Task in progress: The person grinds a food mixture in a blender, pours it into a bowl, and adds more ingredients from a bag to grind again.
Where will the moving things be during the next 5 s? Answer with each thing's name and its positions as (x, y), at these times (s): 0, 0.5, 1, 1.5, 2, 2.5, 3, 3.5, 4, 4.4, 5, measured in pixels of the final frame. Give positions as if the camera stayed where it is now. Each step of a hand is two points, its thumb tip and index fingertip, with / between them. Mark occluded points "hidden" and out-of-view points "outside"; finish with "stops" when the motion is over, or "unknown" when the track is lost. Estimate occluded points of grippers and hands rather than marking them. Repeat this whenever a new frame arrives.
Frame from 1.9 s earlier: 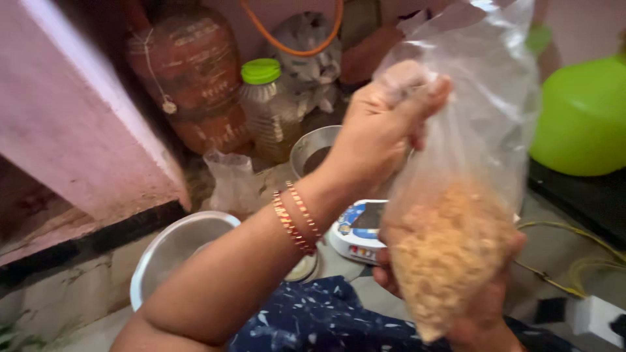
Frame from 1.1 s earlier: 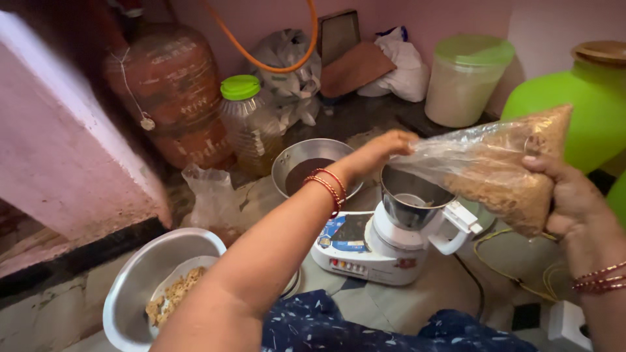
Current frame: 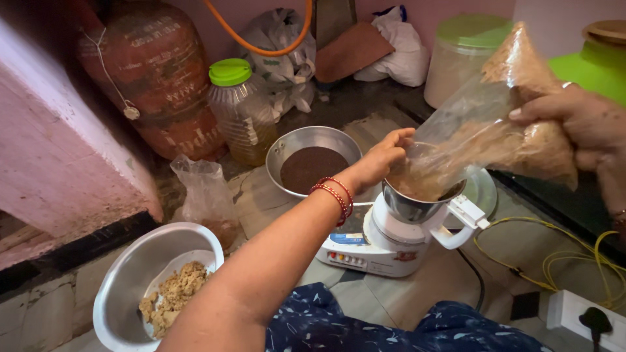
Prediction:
clear plastic bag of golden-brown crumbs: (499, 127) (516, 125) (536, 127) (518, 123) (541, 138) (527, 182) (515, 187) (459, 296) (291, 234) (250, 194) (249, 210)
left hand: (402, 155)/(413, 131) (405, 153)/(417, 132) (407, 153)/(414, 134) (408, 152)/(415, 134) (408, 151)/(414, 136) (406, 153)/(415, 140) (426, 153)/(422, 121) (425, 255)/(442, 174) (282, 198)/(282, 200) (247, 179)/(247, 182) (266, 263)/(253, 268)
right hand: (516, 114)/(507, 102) (543, 106)/(526, 99) (561, 113)/(543, 115) (535, 110)/(521, 99) (568, 104)/(549, 107) (572, 187)/(540, 177) (539, 202)/(489, 201) (441, 263)/(365, 299) (385, 264)/(333, 295) (381, 277)/(343, 295) (383, 280)/(352, 293)

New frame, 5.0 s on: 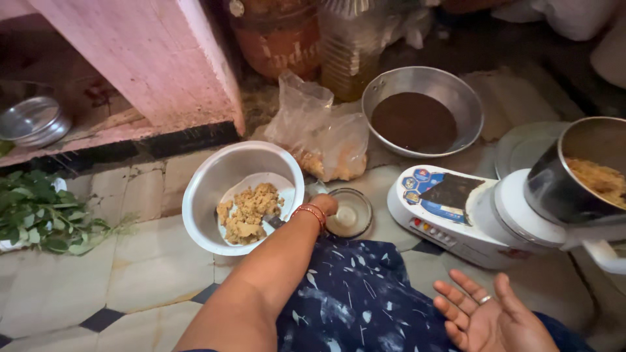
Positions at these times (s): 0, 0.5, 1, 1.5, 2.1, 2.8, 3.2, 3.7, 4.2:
clear round blender lid: (347, 212) (417, 215) outside outside outside outside outside outside outside
left hand: (338, 205)/(323, 205) (379, 199)/(375, 200) outside outside outside outside outside (483, 225)/(481, 179) (446, 232)/(441, 210)
right hand: (505, 278)/(453, 276) (555, 269)/(503, 264) outside outside outside outside outside (601, 218)/outside (607, 214)/outside

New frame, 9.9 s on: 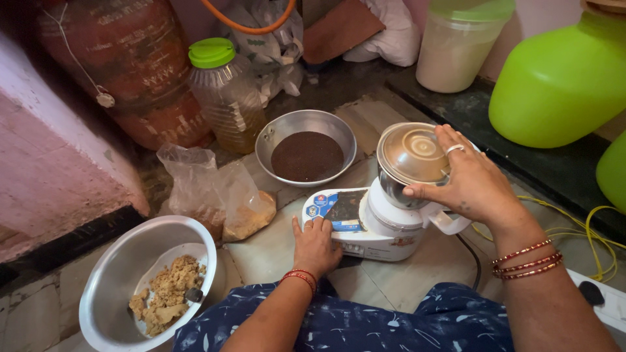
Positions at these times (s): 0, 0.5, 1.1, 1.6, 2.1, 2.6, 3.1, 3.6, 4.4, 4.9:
clear round blender lid: (416, 153) (416, 153) (416, 153) (416, 153) (416, 153) (416, 153) (416, 153) (416, 153) (421, 147) (416, 111)
steel blender jar with white handle: (404, 189) (404, 189) (404, 189) (404, 189) (404, 189) (404, 189) (404, 189) (404, 189) (404, 189) (418, 174)
left hand: (339, 249)/(328, 227) (339, 249)/(328, 227) (339, 249)/(328, 228) (338, 250)/(327, 228) (338, 249)/(328, 228) (337, 249)/(329, 229) (334, 248)/(327, 231) (340, 244)/(329, 219) (462, 202)/(487, 180) (453, 98)/(449, 57)
right hand: (405, 194)/(443, 129) (406, 193)/(443, 128) (406, 194)/(443, 129) (404, 194)/(443, 129) (404, 195)/(442, 130) (404, 195)/(443, 129) (407, 198)/(443, 131) (430, 190)/(471, 125) (506, 196)/(471, 184) (515, 193)/(466, 197)

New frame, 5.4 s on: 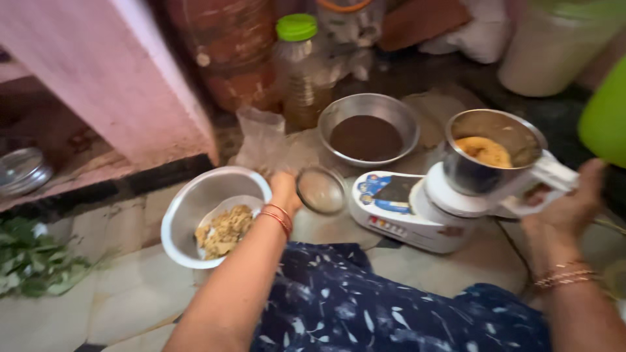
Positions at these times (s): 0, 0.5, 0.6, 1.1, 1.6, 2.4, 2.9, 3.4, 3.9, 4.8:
clear round blender lid: (321, 190) (331, 235) (326, 236) (297, 241) (272, 231) stops
steel blender jar with white handle: (486, 161) (400, 148) (332, 165) (210, 172) (175, 178) (161, 187) (149, 189) (171, 189) (166, 190) (165, 196)
black-handled knife: (238, 235) (238, 235) (238, 235) (238, 235) (238, 235) (240, 235) (244, 233) (178, 172) (200, 196) (203, 222)
left hand: (299, 170)/(298, 171) (311, 204)/(310, 204) (321, 220)/(319, 217) (332, 236)/(332, 227) (156, 170)/(117, 162) (120, 176)/(118, 170) (80, 188)/(111, 171) (109, 178)/(143, 167) (102, 186)/(136, 168) (117, 189)/(143, 178)
right hand: (602, 167)/(561, 176) (418, 125)/(408, 137) (345, 133)/(344, 145) (195, 220)/(197, 210) (196, 214)/(200, 205) (207, 222)/(204, 217) (234, 231)/(239, 234) (182, 177)/(151, 165) (194, 197)/(196, 191) (187, 201)/(183, 209)

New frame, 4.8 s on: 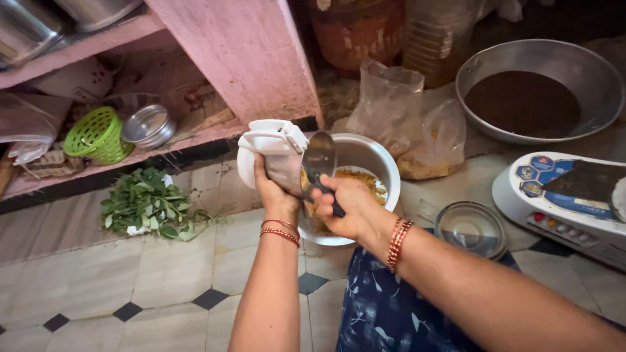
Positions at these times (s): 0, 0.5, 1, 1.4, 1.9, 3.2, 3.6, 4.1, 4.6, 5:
steel blender jar with white handle: (289, 161) (294, 158) (308, 156) (284, 161) (284, 151) (287, 147) (286, 149) (292, 146) (297, 146) (271, 150)
black-handled knife: (325, 193) (343, 164) (365, 175) (343, 182) (293, 185) (337, 168) (333, 171) (346, 174) (366, 195) (371, 206)
left hand: (254, 155)/(275, 143) (272, 143)/(265, 137) (293, 137)/(268, 128) (243, 145)/(265, 132) (243, 145)/(271, 129) (248, 130)/(266, 115) (254, 130)/(269, 122) (255, 131)/(273, 115) (282, 132)/(269, 114) (232, 141)/(255, 128)
right hand: (325, 175)/(321, 184) (363, 170)/(344, 151) (372, 180)/(370, 172) (355, 195)/(350, 179) (302, 194)/(299, 188) (339, 179)/(334, 158) (360, 196)/(342, 168) (368, 185)/(352, 162) (388, 201)/(377, 192) (377, 221)/(379, 218)

